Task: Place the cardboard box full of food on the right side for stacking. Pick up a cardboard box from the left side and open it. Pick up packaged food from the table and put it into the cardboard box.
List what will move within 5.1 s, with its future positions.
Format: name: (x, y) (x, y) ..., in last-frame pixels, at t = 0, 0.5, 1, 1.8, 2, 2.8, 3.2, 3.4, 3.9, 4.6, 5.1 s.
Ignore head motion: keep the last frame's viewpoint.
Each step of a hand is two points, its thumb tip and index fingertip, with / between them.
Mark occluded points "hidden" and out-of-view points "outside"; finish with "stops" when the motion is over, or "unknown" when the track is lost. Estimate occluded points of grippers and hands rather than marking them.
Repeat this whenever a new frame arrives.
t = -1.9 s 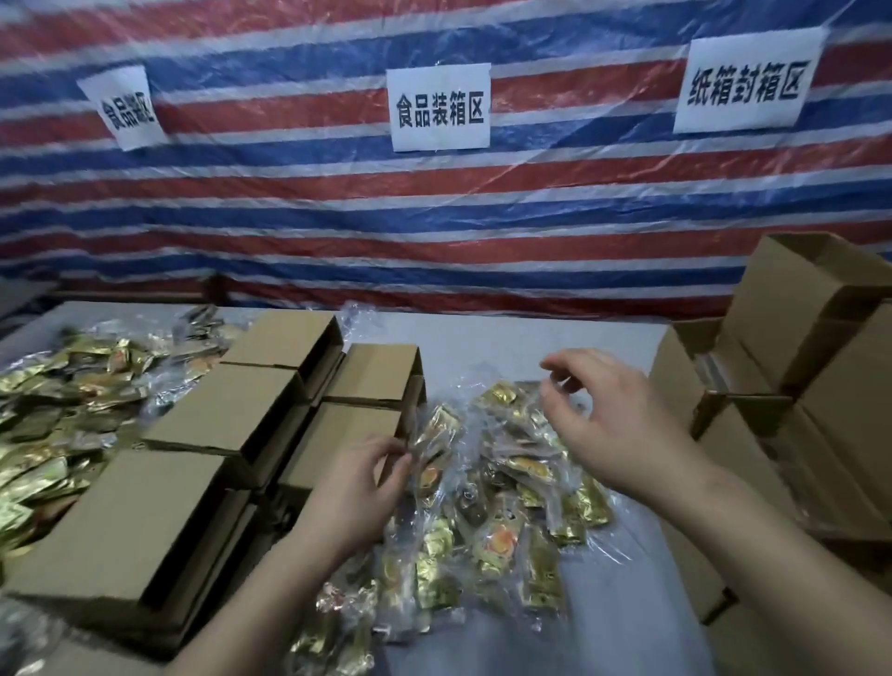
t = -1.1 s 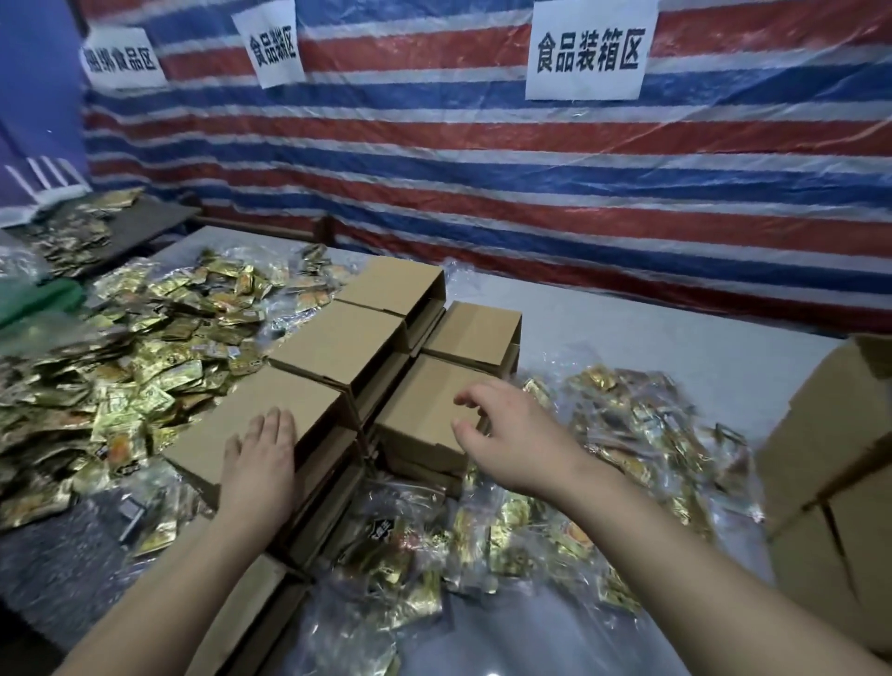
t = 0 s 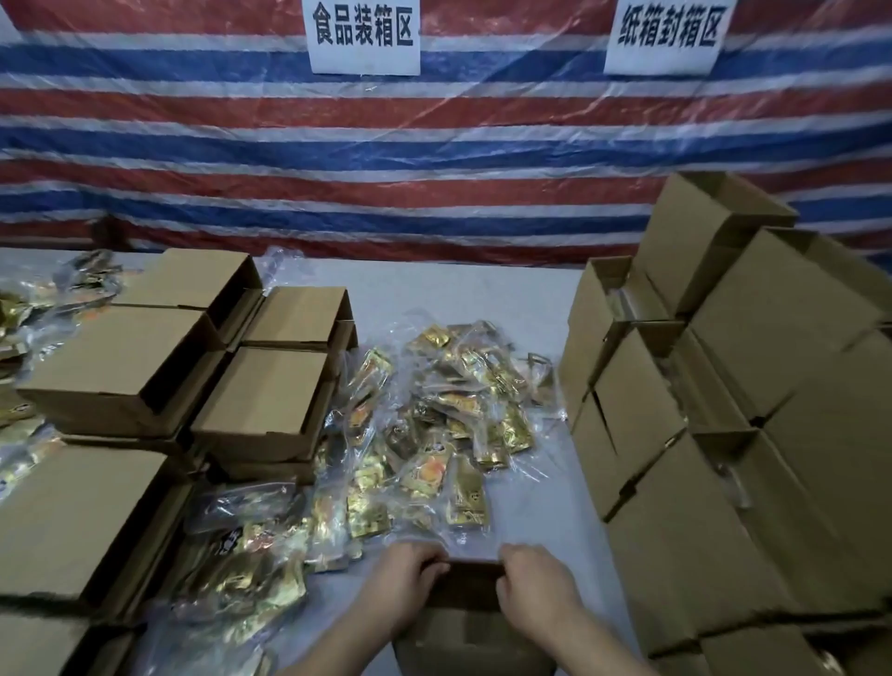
small brown cardboard box: (468, 623) (486, 620) (486, 620) (486, 620) (486, 620) (486, 620) (483, 645) (473, 656) (487, 645) (494, 642) (491, 629)
clear bag of gold snack packets: (485, 365) (485, 365) (488, 352) (533, 337) (538, 301) (573, 449) (522, 535) (473, 635) (460, 650) (463, 641) (462, 628)
left hand: (445, 558)/(449, 567) (479, 491)/(481, 493) (492, 383)/(517, 357) (540, 358)/(528, 330) (549, 308)/(543, 281) (550, 399)/(523, 381) (430, 588)/(430, 572) (422, 588)/(439, 584) (427, 593)/(440, 597) (432, 594)/(440, 588) (433, 568)/(428, 546)
right hand: (503, 575)/(499, 573) (515, 501)/(526, 506) (539, 420)/(544, 418) (545, 356)/(550, 364) (561, 301)/(558, 292) (574, 395)/(522, 392) (503, 570)/(488, 498) (472, 653)/(435, 614) outside/(441, 631) (458, 640)/(477, 663) (454, 612)/(478, 643)

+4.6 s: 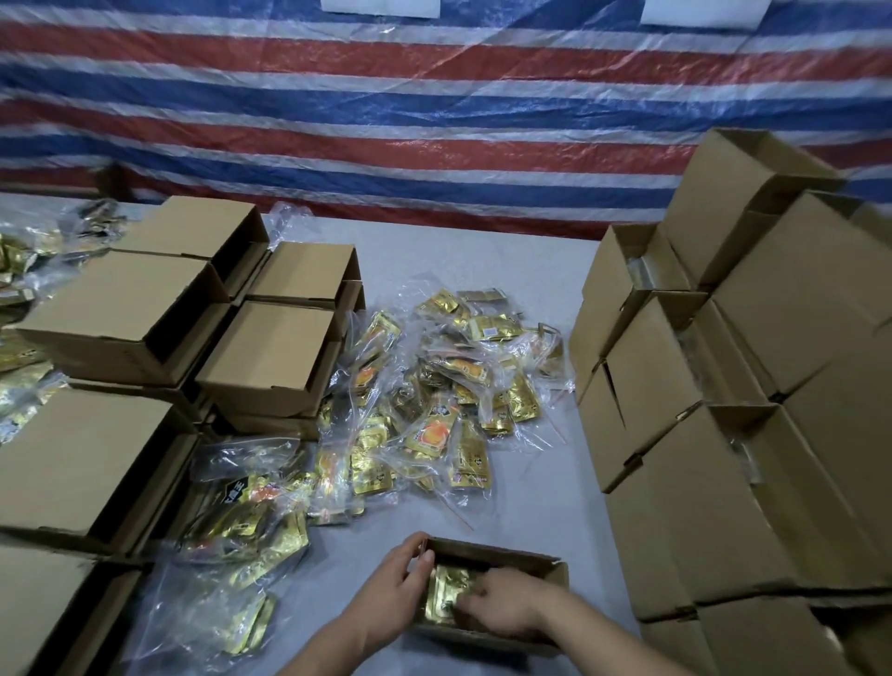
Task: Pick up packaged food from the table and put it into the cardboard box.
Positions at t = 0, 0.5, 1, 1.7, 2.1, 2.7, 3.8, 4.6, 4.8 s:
small brown cardboard box: (491, 597) (488, 585) (490, 570) (490, 570) (490, 570) (490, 570) (490, 570) (490, 570) (491, 593)
clear bag of gold snack packets: (460, 595) (459, 583) (484, 575) (484, 575) (484, 575) (484, 575) (484, 575) (484, 575) hidden
clear bag of gold snack packets: (541, 353) (541, 353) (541, 353) (539, 351) (551, 363) (550, 345) (567, 406) (492, 501) (456, 566)
left hand: (432, 549)/(440, 543) (434, 524)/(430, 504) (507, 372)/(502, 356) (546, 367)/(549, 363) (549, 344)/(546, 351) (567, 251)/(577, 271) (549, 381)/(539, 401) (433, 515)/(440, 497) (420, 533)/(433, 526)
right hand: (455, 593)/(472, 615) (453, 567)/(475, 597) (551, 383)/(553, 383) (550, 397)/(551, 396) (542, 385)/(557, 390) (500, 390)/(553, 334) (563, 365)/(501, 378) (473, 534)/(481, 489) (472, 580)/(462, 544)

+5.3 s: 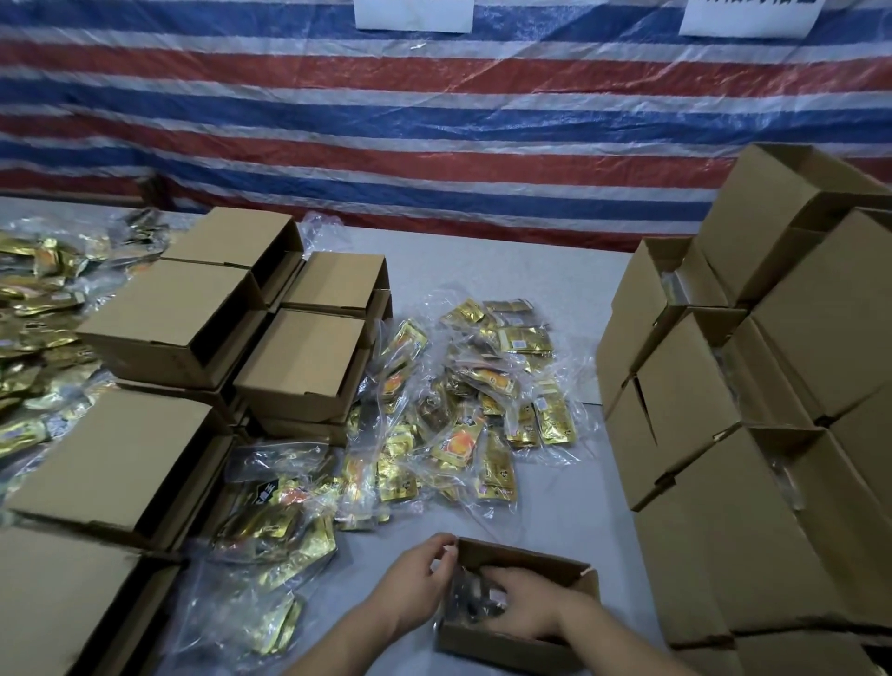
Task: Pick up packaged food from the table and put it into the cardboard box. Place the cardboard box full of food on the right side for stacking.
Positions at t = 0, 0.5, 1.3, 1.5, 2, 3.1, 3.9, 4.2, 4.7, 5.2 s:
small brown cardboard box: (516, 608) (526, 615) (525, 615) (525, 606) (512, 588) (734, 215) (721, 225) stops
clear bag of gold snack packets: (477, 597) (491, 607) (489, 612) (490, 604) (501, 597) (711, 186) (715, 185) (714, 172) (716, 158) (716, 158)
left hand: (457, 544)/(466, 543) (459, 553)/(462, 544) (470, 572)/(461, 559) (466, 567)/(466, 567) (491, 556)/(475, 544) (711, 172)/(699, 188) (719, 155)/(686, 186) (704, 137)/(668, 178) (478, 195)/(490, 217) (257, 304)/(242, 297)
right hand: (466, 626)/(468, 581) (470, 592)/(478, 620) (480, 579)/(480, 587) (490, 602)/(498, 627) (554, 584)/(540, 561) (774, 178)/(774, 157) (767, 175)/(770, 162) (753, 150)/(765, 138) (583, 181)/(578, 199) (388, 261)/(383, 259)

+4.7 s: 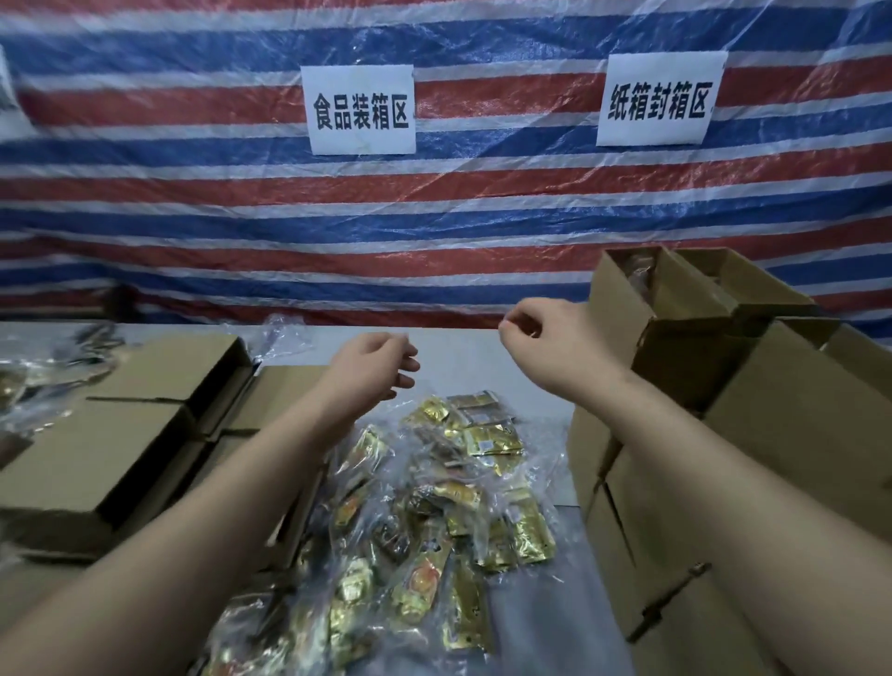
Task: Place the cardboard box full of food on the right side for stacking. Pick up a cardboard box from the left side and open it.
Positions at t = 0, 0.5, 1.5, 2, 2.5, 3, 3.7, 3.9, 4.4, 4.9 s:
small brown cardboard box: (91, 471) (84, 476) (302, 556) outside outside outside stops
clear bag of gold snack packets: (528, 528) (528, 528) (528, 528) (528, 528) (528, 528) (528, 528) (524, 515) (523, 516) (528, 594) (475, 590)
left hand: (402, 335)/(418, 353) (171, 462)/(157, 452) (207, 504)/(233, 490) outside outside (460, 580)/(459, 575) (540, 554)/(552, 527) (541, 554)/(554, 540) (534, 563)/(524, 581) (485, 582)/(465, 556)
right hand: (502, 319)/(502, 335) (306, 416)/(302, 413) (303, 478)/(293, 456) outside outside outside (547, 675)/outside (553, 670)/outside (570, 589)/(525, 622) (495, 582)/(473, 574)

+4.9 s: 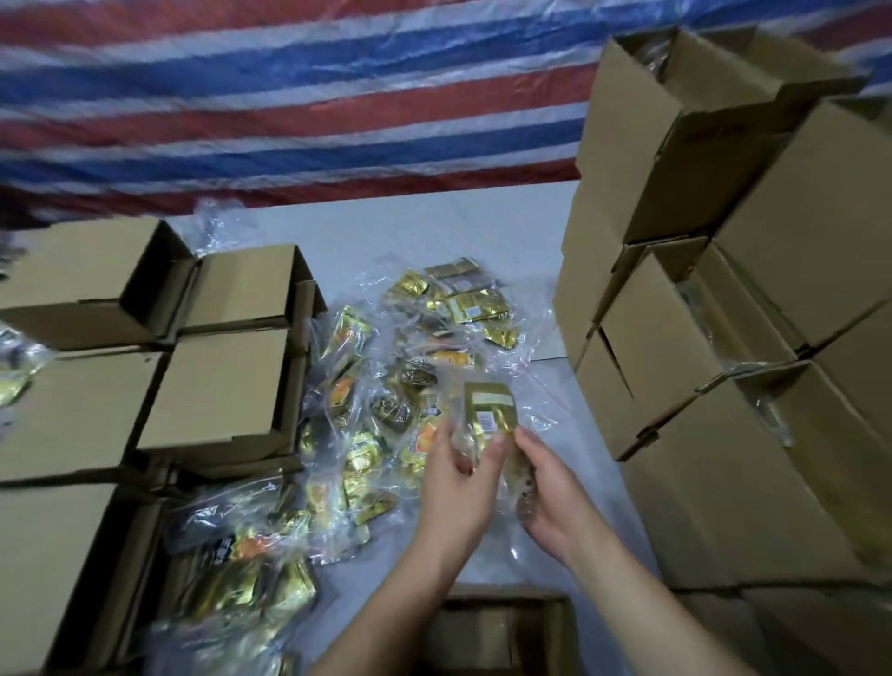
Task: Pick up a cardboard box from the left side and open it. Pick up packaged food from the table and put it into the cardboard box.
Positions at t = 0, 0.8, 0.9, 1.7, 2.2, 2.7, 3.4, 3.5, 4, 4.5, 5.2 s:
small brown cardboard box: (495, 634) (495, 634) (474, 653) (491, 631) (492, 629) (491, 627) (490, 616) stops
clear bag of gold snack packets: (491, 439) (511, 588) (469, 632) (460, 643) (461, 625) (463, 629) (501, 618) stops
clear bag of gold snack packets: (491, 401) (491, 401) (491, 401) (491, 401) (491, 401) (491, 401) (491, 401) (491, 401) (500, 397) (509, 400) (521, 408)
left hand: (502, 430)/(477, 410) (427, 586)/(428, 561) (419, 590)/(438, 604) (419, 580)/(433, 604) (420, 582)/(434, 603) (422, 573)/(429, 597) (460, 427)/(434, 402) (474, 410)/(456, 385) (495, 418)/(511, 394) (524, 417)/(525, 401) (541, 325)/(544, 352)
right hand: (507, 429)/(483, 426) (483, 597)/(469, 555) (470, 641)/(456, 610) (465, 650)/(467, 644) (454, 636)/(464, 641) (461, 618)/(470, 631) (520, 470)/(511, 483) (523, 469)/(516, 484) (537, 481)/(533, 502) (546, 443)/(543, 445) (492, 446)/(487, 369)

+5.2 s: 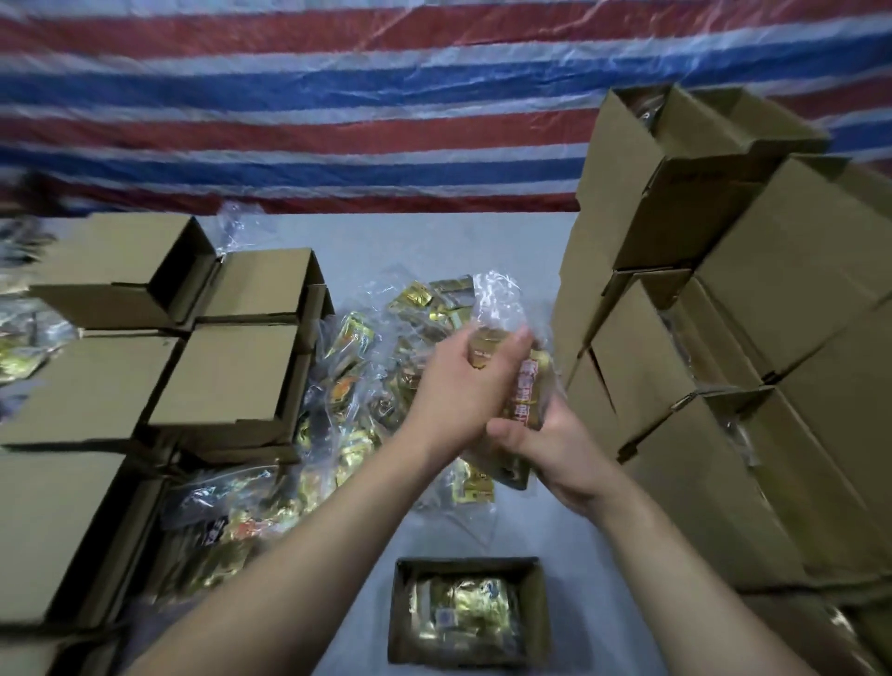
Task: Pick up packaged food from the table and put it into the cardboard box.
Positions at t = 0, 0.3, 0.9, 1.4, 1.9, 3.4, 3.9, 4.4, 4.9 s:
small brown cardboard box: (468, 612) (468, 612) (469, 607) (468, 608) (467, 606) (758, 275) (768, 281) (726, 294) (691, 269)
clear bag of gold snack packets: (505, 397) (515, 479) (438, 618) (432, 614) (450, 609) (756, 234) (766, 232) hidden hidden
left hand: (527, 326)/(528, 352) (443, 388)/(438, 458) (410, 554)/(415, 578) (411, 557)/(412, 585) (411, 543)/(425, 556) (726, 223)/(712, 239) (764, 211)/(706, 239) (657, 224)/(638, 251) (303, 289)/(314, 297)
right hand: (477, 428)/(478, 365) (500, 507)/(489, 478) (458, 631)/(453, 590) (441, 610)/(448, 620) (459, 560)/(463, 562) (810, 217)/(820, 187) (824, 218)/(839, 192) (702, 161)/(715, 164) (407, 253)/(408, 248)

